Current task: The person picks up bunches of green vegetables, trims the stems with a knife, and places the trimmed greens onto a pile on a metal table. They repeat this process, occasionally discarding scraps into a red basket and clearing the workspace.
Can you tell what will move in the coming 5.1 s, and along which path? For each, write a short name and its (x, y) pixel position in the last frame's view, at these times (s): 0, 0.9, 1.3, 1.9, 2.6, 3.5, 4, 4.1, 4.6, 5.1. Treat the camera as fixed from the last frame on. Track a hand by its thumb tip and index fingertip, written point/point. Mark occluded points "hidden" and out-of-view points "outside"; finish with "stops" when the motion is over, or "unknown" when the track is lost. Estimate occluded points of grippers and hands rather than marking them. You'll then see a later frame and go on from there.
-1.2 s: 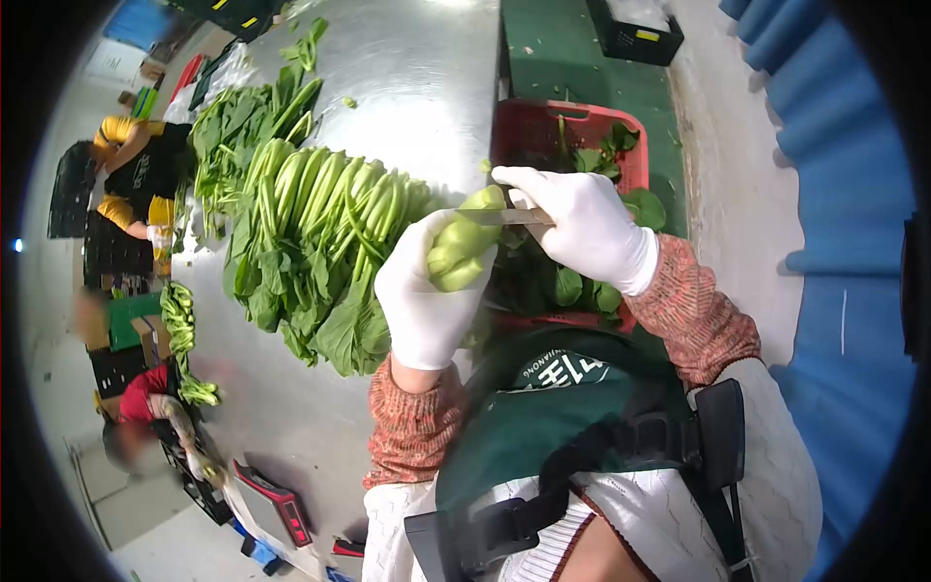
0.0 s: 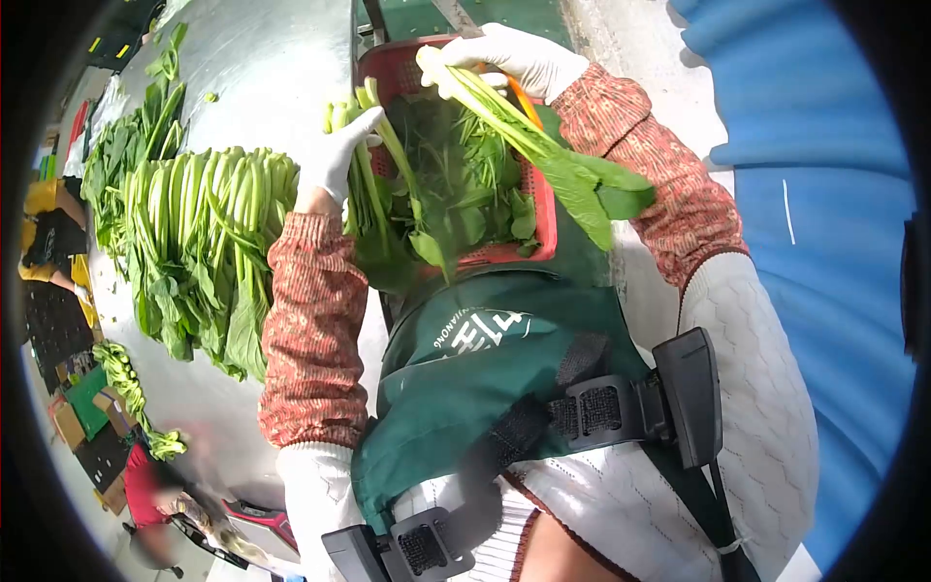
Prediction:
orange-handled knife: (502, 73) (417, 87) (398, 126) (376, 157) (271, 151) (383, 162) (342, 128) (361, 105) (495, 88) (474, 106)
bunch of leafy greens: (531, 143) (260, 282) (247, 377) (209, 428) (205, 416) stops
bunch of long-stemmed greens: hidden hidden hidden hidden (240, 216) (333, 186) (329, 205) (327, 196) (245, 293) (275, 285)
left hand: (379, 112)/(367, 112) (150, 297)/(147, 280) (184, 415)/(173, 407) (215, 465)/(225, 458) (250, 251)/(228, 239) (327, 215)/(302, 189) (346, 199)/(309, 129) (336, 195)/(278, 133) (199, 256)/(202, 227) (190, 285)/(192, 259)
right hand: (441, 59)/(429, 75) (363, 86)/(365, 94) (365, 138)/(362, 132) (348, 166)/(346, 163) (243, 177)/(255, 168) (383, 158)/(372, 152) (317, 177)/(306, 162) (332, 153)/(328, 142) (453, 75)/(452, 74) (368, 169)/(374, 123)

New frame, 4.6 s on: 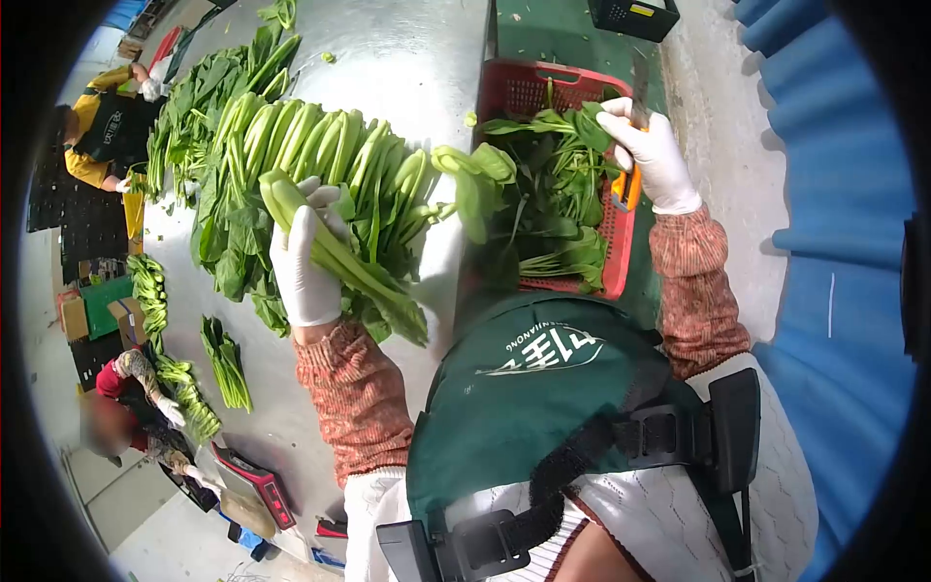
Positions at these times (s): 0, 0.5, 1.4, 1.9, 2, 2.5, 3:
orange-handled knife: (636, 138) (604, 147) (567, 159) (506, 129) (489, 129) (481, 141) hidden
bunch of long-stemmed greens: (342, 259) (379, 262) (374, 243) (370, 257) (356, 259) (293, 341) (242, 372)
left hand: (306, 204)/(309, 177) (283, 231)/(290, 205) (242, 269)/(248, 220) (241, 243)/(263, 201) (231, 246)/(251, 205) (206, 360)/(217, 297) (250, 345)/(240, 344)
right hand: (603, 114)/(598, 113) (483, 176)/(497, 133) (551, 169)/(554, 154) (483, 144)/(472, 130) (465, 148)/(451, 135) (460, 164)/(449, 152) (275, 168)/(289, 163)

